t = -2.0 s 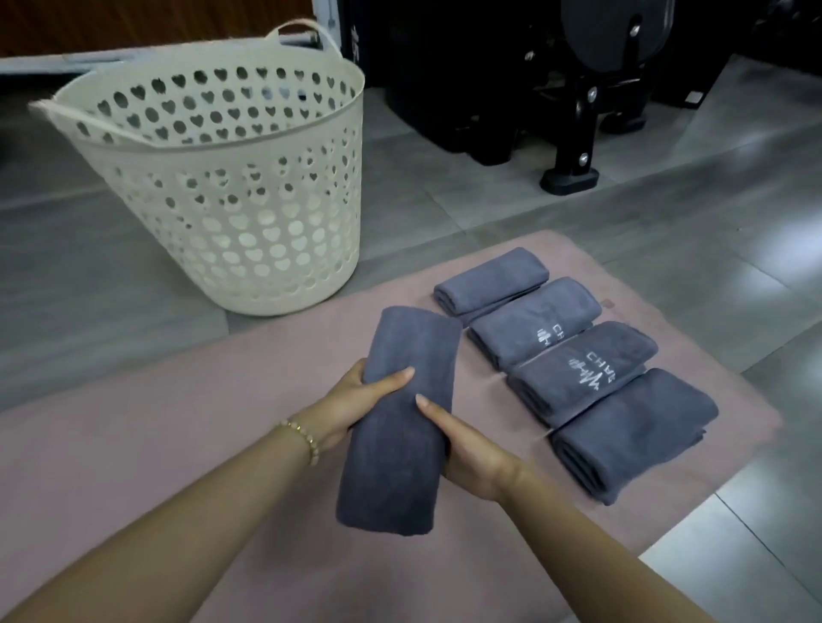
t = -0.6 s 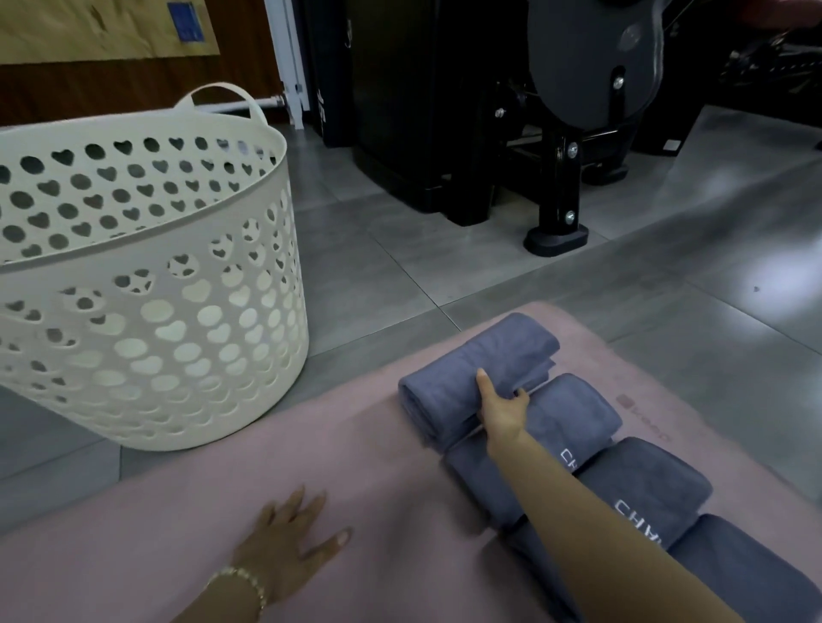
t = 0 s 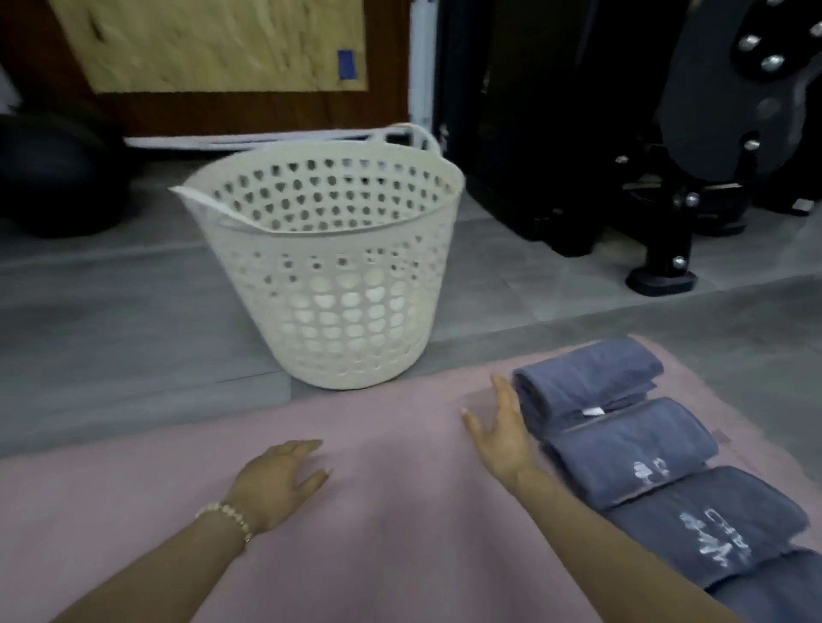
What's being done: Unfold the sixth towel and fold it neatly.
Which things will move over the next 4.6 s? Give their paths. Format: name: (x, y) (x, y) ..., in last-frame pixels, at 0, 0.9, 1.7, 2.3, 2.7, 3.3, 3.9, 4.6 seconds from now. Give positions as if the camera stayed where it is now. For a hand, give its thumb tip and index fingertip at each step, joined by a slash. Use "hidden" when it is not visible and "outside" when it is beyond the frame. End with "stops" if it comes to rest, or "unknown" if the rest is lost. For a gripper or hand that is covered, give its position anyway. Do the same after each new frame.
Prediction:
light grey towel with logo: hidden outside outside outside outside (186, 611) (333, 549) (267, 568)
left hand: (328, 463)/(324, 430) outside outside outside (244, 598)/(247, 562) (378, 477)/(365, 458) (446, 389)/(441, 393) (451, 572)/(441, 530)
right hand: (461, 412)/(492, 376) outside outside outside (412, 518)/(426, 515) (478, 512)/(484, 543) (520, 508)/(533, 535) (529, 580)/(522, 587)

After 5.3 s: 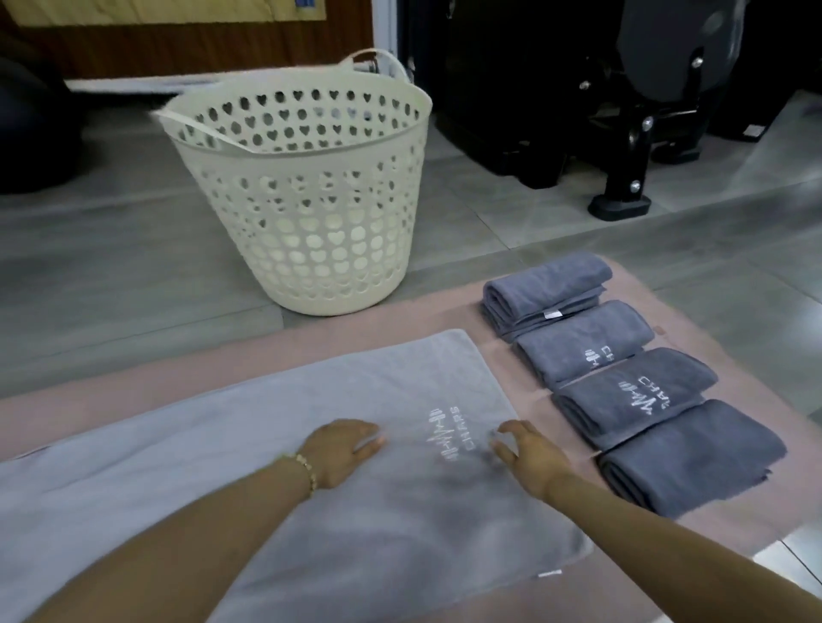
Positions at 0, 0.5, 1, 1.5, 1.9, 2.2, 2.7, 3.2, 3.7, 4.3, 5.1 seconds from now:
light grey towel with logo: (238, 469) (238, 469) (238, 469) (228, 489) (226, 488) (201, 518) (188, 526) (191, 529) (186, 522) (223, 508) (349, 487)
left hand: (393, 434)/(379, 423) outside outside outside outside outside outside outside outside outside (255, 434)/(287, 450)
right hand: (492, 438)/(499, 427) (183, 505)/(243, 481) outside outside outside outside outside outside outside outside (267, 389)/(247, 448)

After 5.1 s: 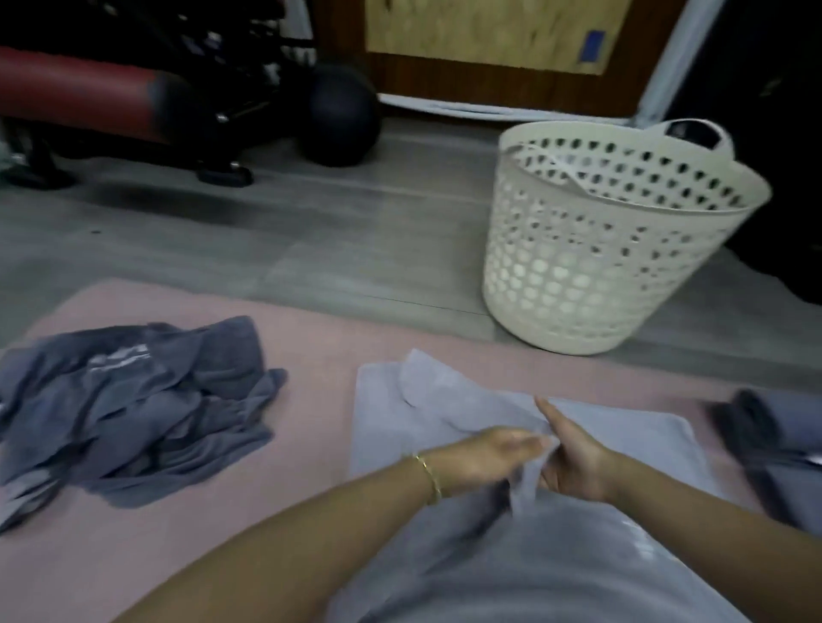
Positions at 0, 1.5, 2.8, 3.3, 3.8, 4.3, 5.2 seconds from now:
light grey towel with logo: (514, 514) (595, 500) (646, 542) (638, 536) (683, 443) (745, 262) (555, 480)
left hand: (572, 438)/(555, 461) (660, 401)/(656, 405) (688, 413)/(676, 417) (700, 408)/(683, 406) (609, 231)/(607, 238) (633, 57)/(621, 47) (431, 352)/(419, 344)
right hand: (530, 396)/(495, 437) (736, 549)/(753, 569) outside outside outside outside (698, 401)/(736, 433)

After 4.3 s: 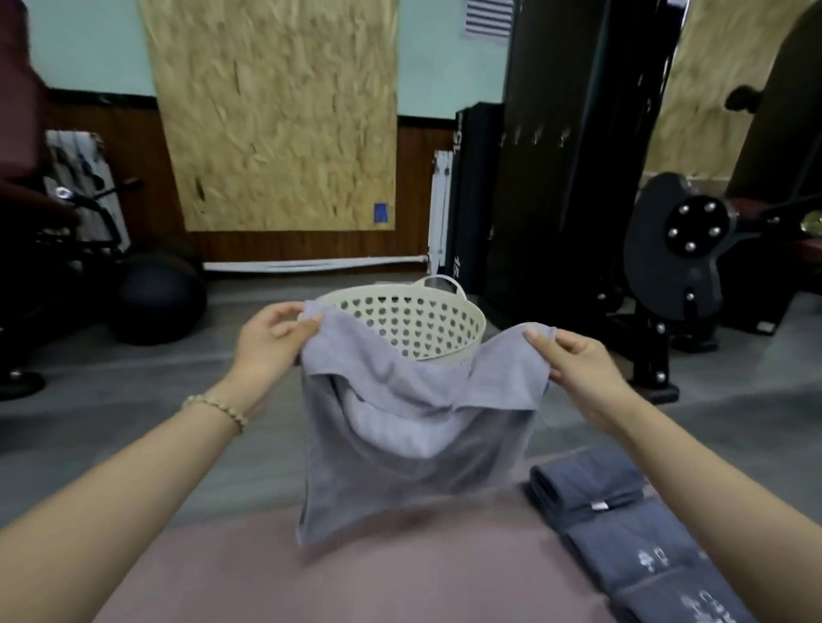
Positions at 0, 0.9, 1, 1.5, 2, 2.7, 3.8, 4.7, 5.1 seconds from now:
light grey towel with logo: (417, 430) outside outside outside outside outside (388, 596) outside outside
left hand: (318, 313)/(311, 306) (253, 551)/(242, 544) (258, 529)/(249, 521) (304, 619)/(258, 608) outside outside outside outside outside
right hand: (527, 327)/(515, 342) (485, 504)/(508, 526) (487, 493)/(497, 516) (480, 607)/(491, 584) outside outside (500, 616)/(511, 610) outside outside

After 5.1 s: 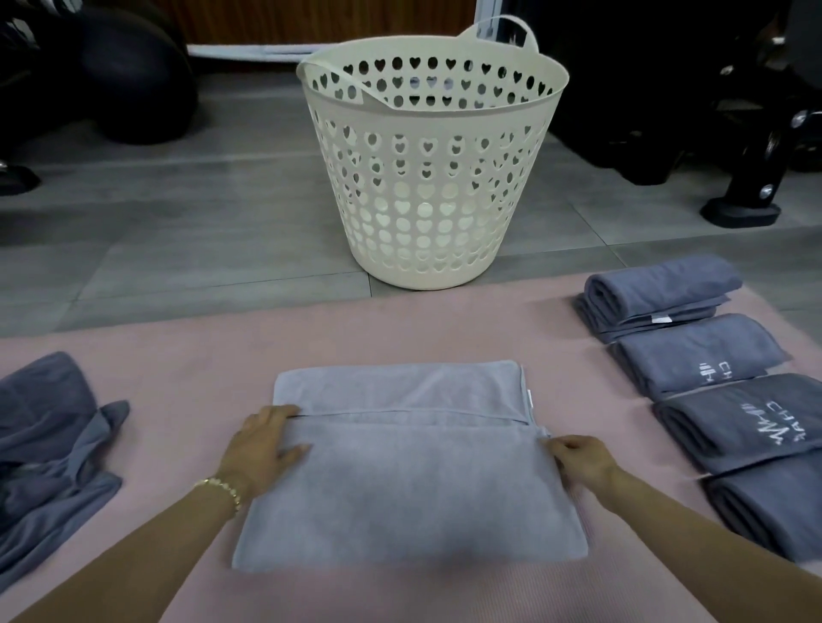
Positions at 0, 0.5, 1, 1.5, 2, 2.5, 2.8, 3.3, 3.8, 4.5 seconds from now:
light grey towel with logo: (408, 465) (408, 465) (409, 464) (408, 434) (405, 433) (405, 427) (406, 434) (406, 433) (464, 420) (487, 433)
left hand: (315, 443)/(296, 411) (311, 440)/(304, 431) (299, 428)/(284, 437) (274, 371)/(270, 390) (297, 428)/(295, 441) (274, 477)/(278, 490) (276, 484)/(264, 489) (307, 489)/(288, 484) (471, 401)/(469, 377) (466, 417)/(453, 388)
right hand: (541, 442)/(545, 460) (517, 429)/(520, 437) (528, 442)/(536, 435) (534, 363)/(543, 357) (505, 408)/(518, 413) (527, 449)/(520, 449) (545, 472)/(557, 482) (447, 488)/(434, 450) (519, 375)/(482, 403) (534, 408)/(546, 420)

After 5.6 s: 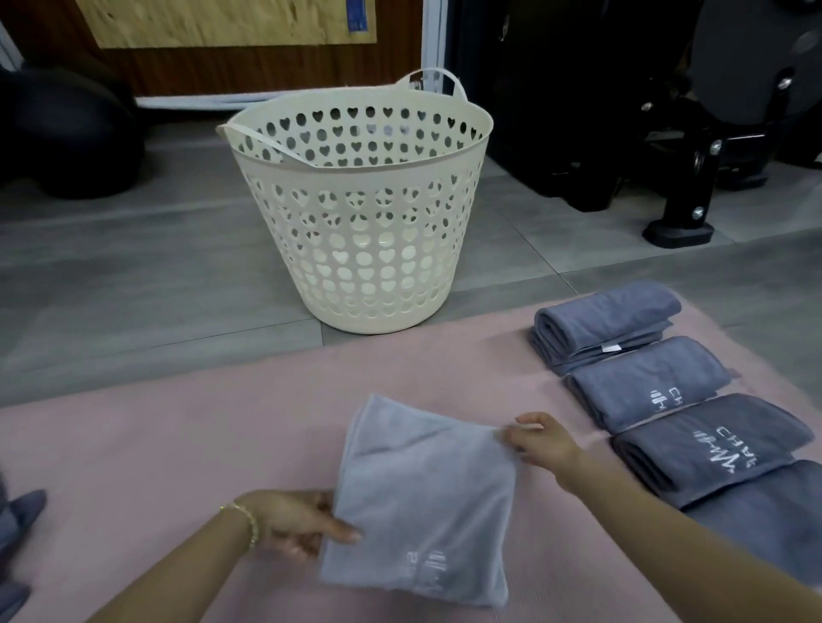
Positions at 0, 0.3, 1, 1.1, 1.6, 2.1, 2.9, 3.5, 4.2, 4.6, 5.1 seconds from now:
light grey towel with logo: (421, 501) (413, 510) (429, 535) (429, 537) (429, 531) (429, 536) (427, 550) (421, 522) (415, 527) (408, 545) (532, 437)
left hand: (361, 541)/(368, 524) (365, 497)/(354, 516) (363, 453)/(357, 467) (348, 447)/(341, 443) (429, 578)/(419, 532) outside/(419, 570) (379, 515)/(374, 545) (349, 498)/(352, 532) (342, 505)/(342, 559) (387, 497)/(401, 507) (531, 381)/(511, 400)
right hand: (496, 440)/(513, 427) (458, 519)/(477, 537) (469, 483)/(481, 449) (468, 488)/(475, 452) (504, 579)/(517, 592) (492, 540)/(490, 525) (474, 565)/(471, 551) (470, 478)/(492, 492) (396, 522)/(418, 482) (397, 506)/(402, 518) (540, 423)/(521, 421)

